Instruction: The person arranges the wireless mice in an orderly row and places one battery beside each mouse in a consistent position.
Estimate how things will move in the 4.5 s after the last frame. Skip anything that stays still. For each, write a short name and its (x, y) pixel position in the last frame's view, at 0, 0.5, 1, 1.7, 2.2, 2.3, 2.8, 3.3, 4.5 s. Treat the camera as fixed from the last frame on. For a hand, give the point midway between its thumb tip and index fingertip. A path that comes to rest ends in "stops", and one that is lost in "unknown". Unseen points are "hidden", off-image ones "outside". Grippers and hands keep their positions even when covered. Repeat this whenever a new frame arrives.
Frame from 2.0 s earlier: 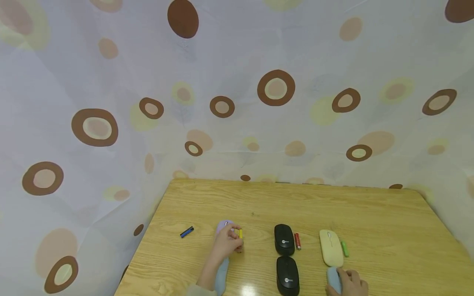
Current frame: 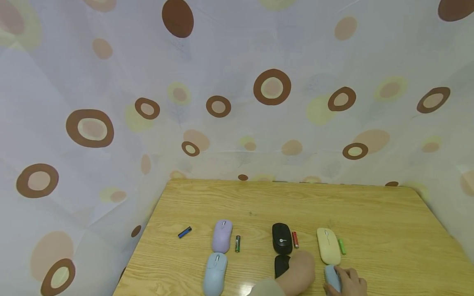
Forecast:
left hand: (310, 264) (313, 269) (313, 268) (312, 268) (303, 244) (296, 234) (242, 209) (203, 218) (199, 225)

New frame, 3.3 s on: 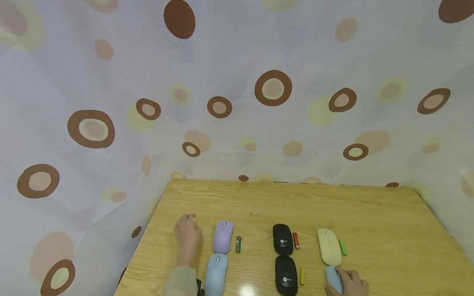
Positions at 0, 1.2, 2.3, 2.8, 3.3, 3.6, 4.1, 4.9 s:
left hand: (203, 219) (199, 226) (230, 233) (245, 250) (245, 256) stops

